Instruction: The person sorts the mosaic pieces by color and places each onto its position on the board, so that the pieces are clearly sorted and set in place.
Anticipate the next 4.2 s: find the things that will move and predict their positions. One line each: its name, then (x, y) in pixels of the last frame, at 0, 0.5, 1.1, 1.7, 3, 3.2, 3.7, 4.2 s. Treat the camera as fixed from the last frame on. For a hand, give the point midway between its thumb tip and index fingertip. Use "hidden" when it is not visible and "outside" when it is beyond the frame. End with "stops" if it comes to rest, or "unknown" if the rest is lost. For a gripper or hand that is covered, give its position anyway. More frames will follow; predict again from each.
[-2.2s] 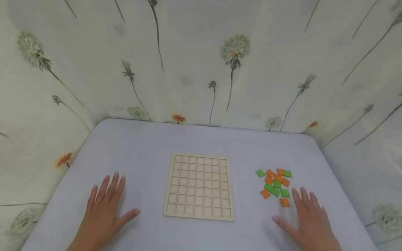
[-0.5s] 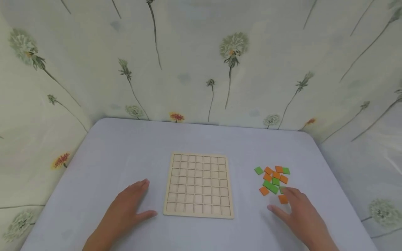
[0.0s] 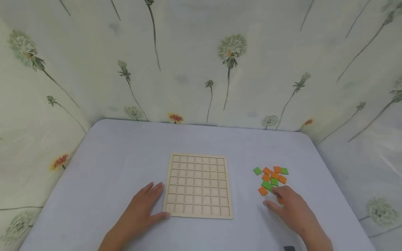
orange square mosaic tile: (263, 191) (263, 191) (263, 190) (263, 190) (246, 178) (240, 176) (225, 173) (206, 168)
right hand: (272, 195) (270, 191) (269, 191) (269, 191) (254, 179) (248, 177) (233, 174) (214, 169)

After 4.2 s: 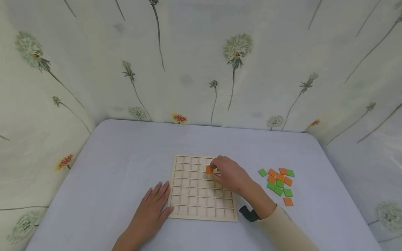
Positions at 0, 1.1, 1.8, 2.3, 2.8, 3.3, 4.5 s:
orange square mosaic tile: (210, 169) (197, 166) stops
right hand: (219, 171) (207, 164) (205, 165) (205, 164) (207, 166) (220, 167) (271, 174)

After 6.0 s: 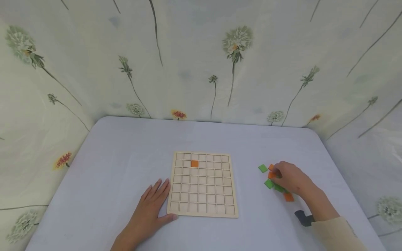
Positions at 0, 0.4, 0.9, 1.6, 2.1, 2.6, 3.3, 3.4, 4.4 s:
orange square mosaic tile: (272, 175) (271, 174) (262, 170) (235, 165) (216, 162) (205, 163) stops
right hand: (278, 177) (278, 175) (267, 170) (242, 165) (223, 163) (214, 163) (211, 163) (211, 163) (230, 160)

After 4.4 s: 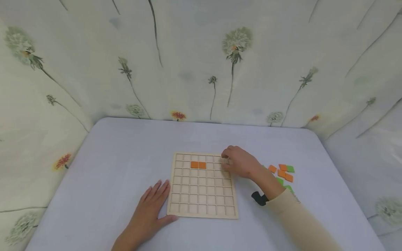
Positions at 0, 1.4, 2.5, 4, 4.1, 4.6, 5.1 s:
orange square mosaic tile: (272, 169) hidden (273, 168) (272, 168) (272, 168) (266, 165) (254, 164)
right hand: (230, 160) (271, 161) (277, 168) (277, 170) (276, 169) (269, 165) (260, 163)

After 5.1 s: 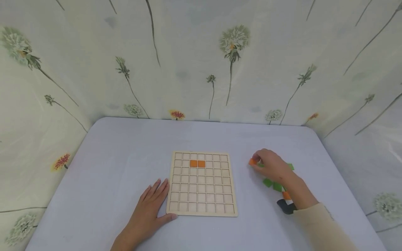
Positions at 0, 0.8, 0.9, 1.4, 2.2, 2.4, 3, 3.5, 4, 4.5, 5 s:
orange square mosaic tile: (253, 162) (238, 162) (235, 162) (225, 163) (213, 164) (212, 164) stops
right hand: (259, 162) (244, 162) (242, 162) (231, 163) (220, 163) (218, 163) (216, 162) (217, 163) (228, 160) (241, 161) (258, 161)

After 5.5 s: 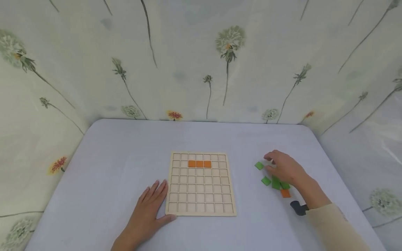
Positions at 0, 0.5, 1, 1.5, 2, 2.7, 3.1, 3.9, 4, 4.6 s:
orange square mosaic tile: (280, 164) (280, 164) (280, 164) (279, 163) (277, 163) (262, 159) (250, 161) (228, 163) (226, 164) (218, 163)
right hand: (270, 162) (281, 165) (284, 164) (284, 164) (283, 164) (267, 160) (257, 161) (235, 163) (233, 163) (225, 163)

